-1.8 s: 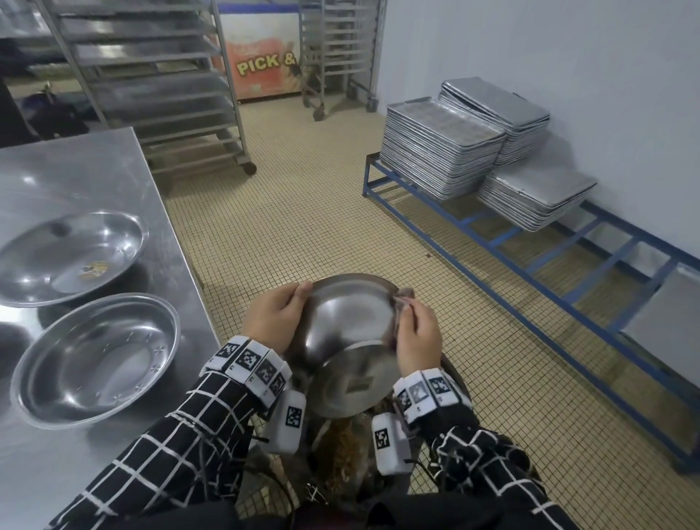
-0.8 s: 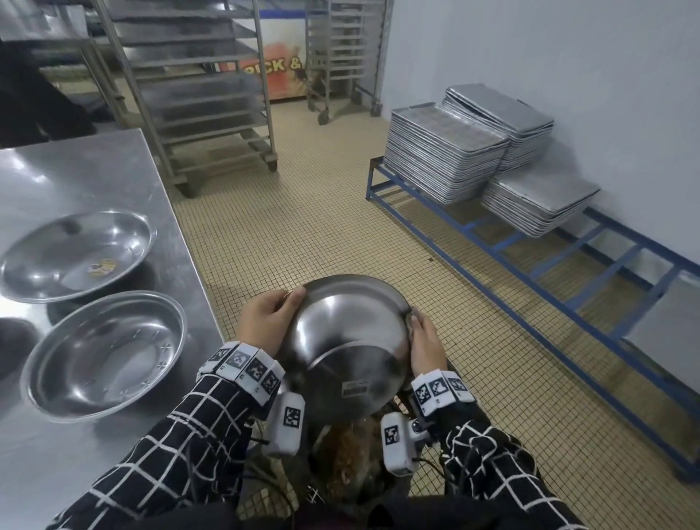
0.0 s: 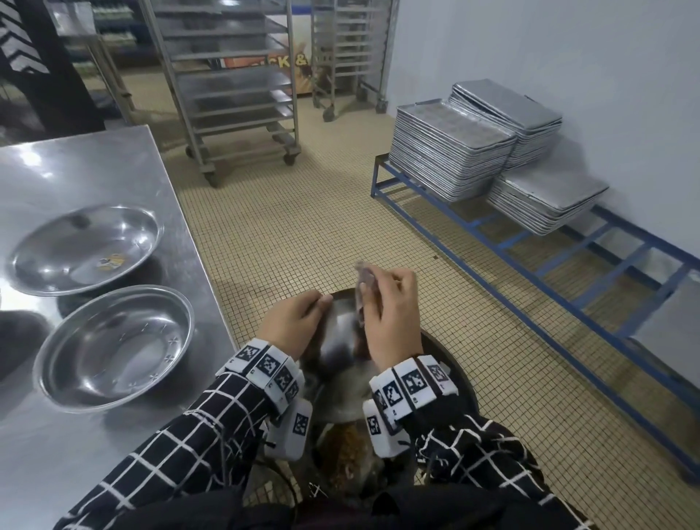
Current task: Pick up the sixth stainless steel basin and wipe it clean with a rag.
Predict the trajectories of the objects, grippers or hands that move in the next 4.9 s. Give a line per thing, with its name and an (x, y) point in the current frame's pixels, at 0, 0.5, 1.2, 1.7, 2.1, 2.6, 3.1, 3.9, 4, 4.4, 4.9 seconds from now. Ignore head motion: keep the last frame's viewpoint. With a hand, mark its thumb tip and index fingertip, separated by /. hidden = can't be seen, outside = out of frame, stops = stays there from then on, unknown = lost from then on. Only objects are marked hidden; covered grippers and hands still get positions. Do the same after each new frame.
large stainless steel basin: (343, 355) (348, 343) (343, 331) (347, 347) (345, 353) (344, 342) (357, 313) (347, 354) (347, 359) (338, 353) (341, 341)
grey-brown rag: (365, 286) (400, 297) (384, 270) (414, 315) (369, 300) (390, 288) (346, 280) (406, 315) (388, 313) (355, 289) (393, 306)
left hand: (327, 296)/(328, 313) (306, 277)/(310, 302) (312, 275)/(311, 296) (303, 304)/(304, 298) (329, 299)/(331, 308) (307, 283)/(310, 299) (316, 273)/(315, 295) (317, 306)/(317, 294) (329, 308)/(331, 303) (320, 290)/(319, 306) (304, 277)/(302, 301)
right hand: (357, 288)/(364, 278) (403, 303)/(394, 297) (383, 289)/(385, 273) (417, 307)/(406, 312) (371, 296)/(367, 291) (391, 303)/(385, 296) (327, 314)/(335, 281) (406, 308)/(399, 318) (384, 306)/(381, 313) (351, 297)/(354, 286) (403, 307)/(396, 300)

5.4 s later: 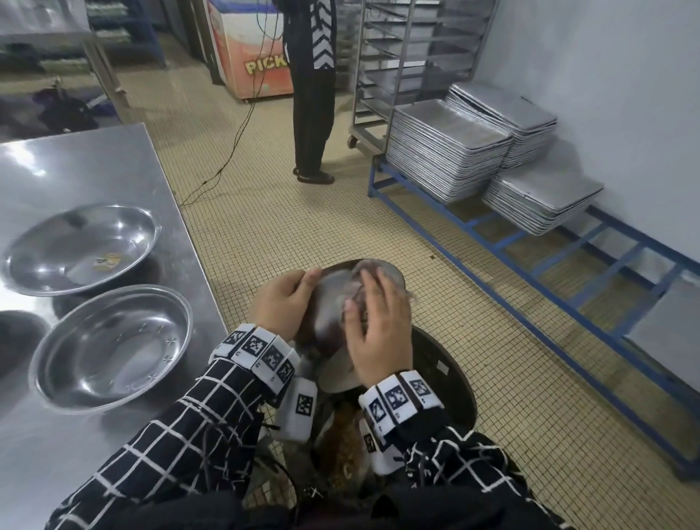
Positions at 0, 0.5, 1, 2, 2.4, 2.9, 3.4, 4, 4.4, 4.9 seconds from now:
large stainless steel basin: (341, 325) (345, 345) (343, 347) (342, 324) (349, 344) (345, 358) (352, 340) (352, 290) (346, 284) (358, 285)
grey-brown rag: (372, 276) (415, 315) (369, 289) (379, 281) (421, 323) (366, 299) (410, 315) (409, 344) (408, 364) (387, 263)
left hand: (314, 269)/(315, 296) (298, 297)/(298, 302) (333, 292)/(326, 310) (316, 274)/(313, 299) (301, 294)/(301, 303) (332, 301)/(334, 319) (311, 279)/(314, 306) (303, 301)/(285, 281) (294, 307)/(291, 302) (320, 281)/(323, 274)
right hand: (358, 300)/(370, 274) (414, 306)/(405, 317) (363, 297)/(369, 281) (369, 304)/(385, 277) (422, 314)/(409, 321) (370, 302)/(371, 288) (420, 304)/(397, 317) (407, 327)/(409, 323) (424, 310)/(423, 320) (392, 266)/(395, 251)

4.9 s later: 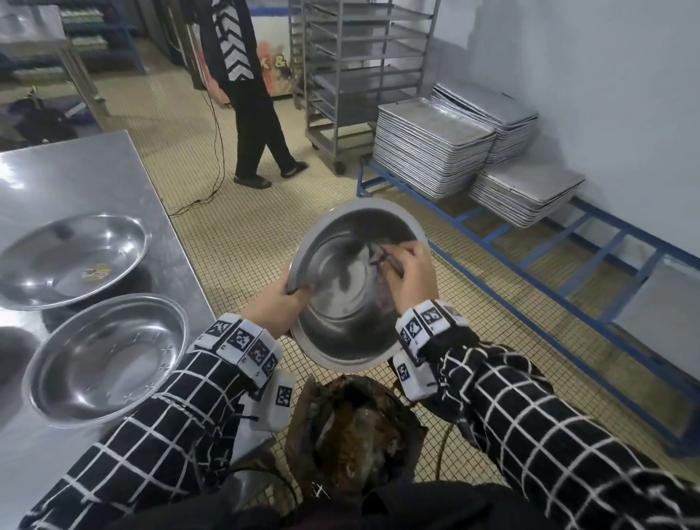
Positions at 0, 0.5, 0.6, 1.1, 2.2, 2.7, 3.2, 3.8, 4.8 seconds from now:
large stainless steel basin: (354, 283) (378, 283) (374, 283) (365, 269) (366, 228) (349, 215) (345, 226) (320, 209) (348, 212)
grey-brown rag: (382, 260) (351, 262) (340, 282) (391, 252) (362, 270) (374, 278) (437, 249) (397, 292) (322, 275)
left hand: (316, 280)/(319, 274) (331, 278)/(334, 275) (326, 275)/(331, 275) (315, 272)/(317, 266) (313, 248)/(315, 244) (300, 239)/(298, 232) (292, 247)/(284, 237) (292, 266)/(293, 267) (293, 237)/(293, 232)
right hand: (386, 262)/(388, 247) (351, 273)/(341, 255) (338, 296)/(328, 280) (395, 256)/(388, 242) (356, 293)/(357, 266) (365, 294)/(377, 266) (409, 254)/(420, 247) (407, 274)/(399, 272) (316, 301)/(312, 289)

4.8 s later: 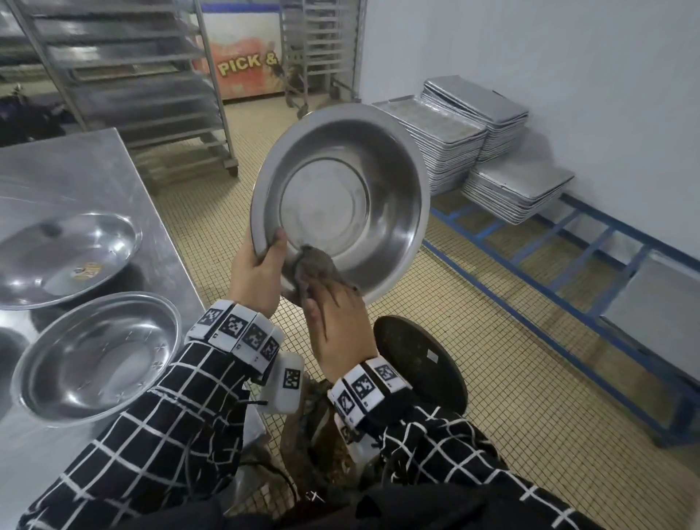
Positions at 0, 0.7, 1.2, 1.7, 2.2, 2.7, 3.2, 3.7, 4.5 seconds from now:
large stainless steel basin: (340, 207) (332, 247) (333, 208) (313, 228) (339, 244) (338, 231) (341, 271) (340, 237) (340, 237)
grey-brown rag: (315, 270) (416, 252) (408, 266) (368, 293) (355, 284) (348, 294) (417, 239) (427, 266) (305, 277)
left hand: (285, 232)/(286, 227) (274, 258)/(277, 258) (314, 271)/(288, 250) (277, 269)/(276, 257) (283, 248)/(290, 248) (281, 241)/(291, 244) (288, 266)/(290, 274) (305, 286)/(287, 266) (281, 250)/(286, 254)
right hand: (309, 295)/(305, 283) (401, 246)/(399, 258) (393, 257)/(393, 261) (354, 289)/(360, 290) (327, 307)/(325, 284) (328, 317)/(325, 309) (404, 251)/(434, 228) (398, 267)/(412, 253) (295, 306)/(290, 286)

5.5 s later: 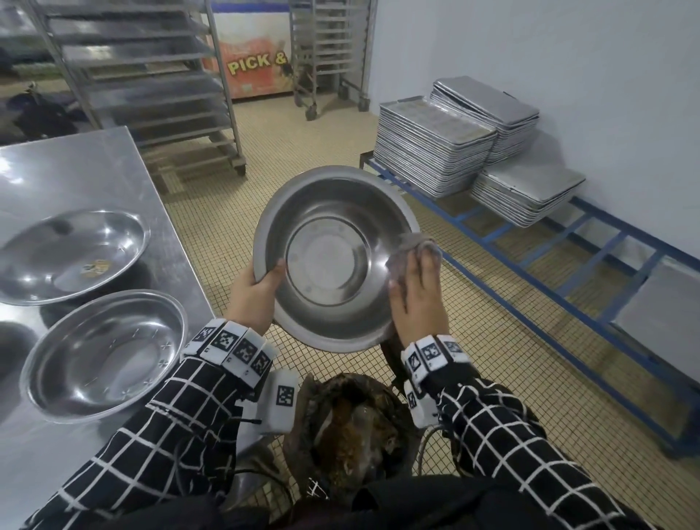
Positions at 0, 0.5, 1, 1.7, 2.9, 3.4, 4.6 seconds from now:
large stainless steel basin: (338, 258) (338, 253) (308, 224) (327, 257) (330, 290) (332, 298) (348, 261)
grey-brown rag: (410, 255) (394, 279) (379, 303) (332, 301) (391, 265) (409, 277) (433, 279)
left hand: (281, 259)/(289, 265) (286, 277)/(260, 251) (279, 280)/(276, 271) (271, 251)/(276, 256) (280, 287)/(279, 285) (279, 294)/(279, 291) (283, 272)/(287, 280)
right hand: (391, 276)/(414, 247) (399, 282)/(411, 268) (396, 278)/(384, 286) (322, 328)/(311, 309) (391, 280)/(394, 252) (401, 276)/(403, 287) (416, 267)/(419, 275)

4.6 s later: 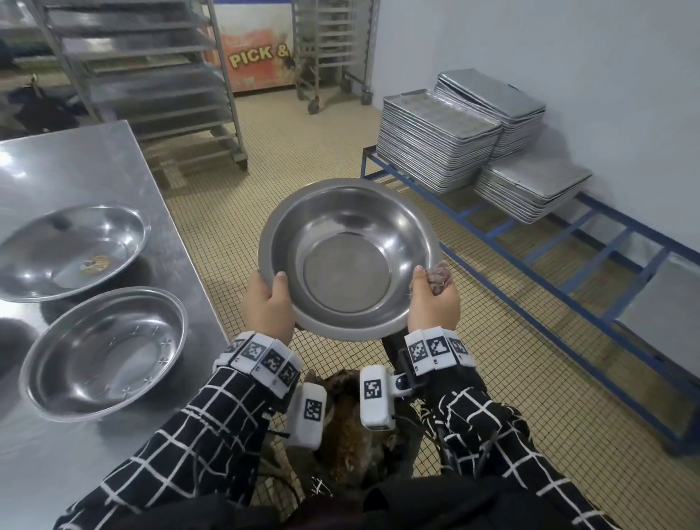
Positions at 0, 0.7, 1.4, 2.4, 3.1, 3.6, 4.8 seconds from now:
large stainless steel basin: (350, 259) (342, 257) (335, 270) (322, 283) (312, 252) (47, 431) outside
grey-brown rag: (436, 278) (434, 269) (429, 259) (418, 274) (399, 280) (192, 350) hidden
left hand: (283, 271)/(288, 278) (263, 257)/(266, 271) (258, 250)/(259, 258) (247, 252)/(248, 262) (267, 303)/(265, 300) outside outside
right hand: (419, 265)/(422, 273) (416, 261)/(422, 265) (406, 258)/(412, 259) (394, 272)/(403, 268) (373, 282)/(386, 273) (152, 383)/(160, 368) (14, 483)/(46, 437)

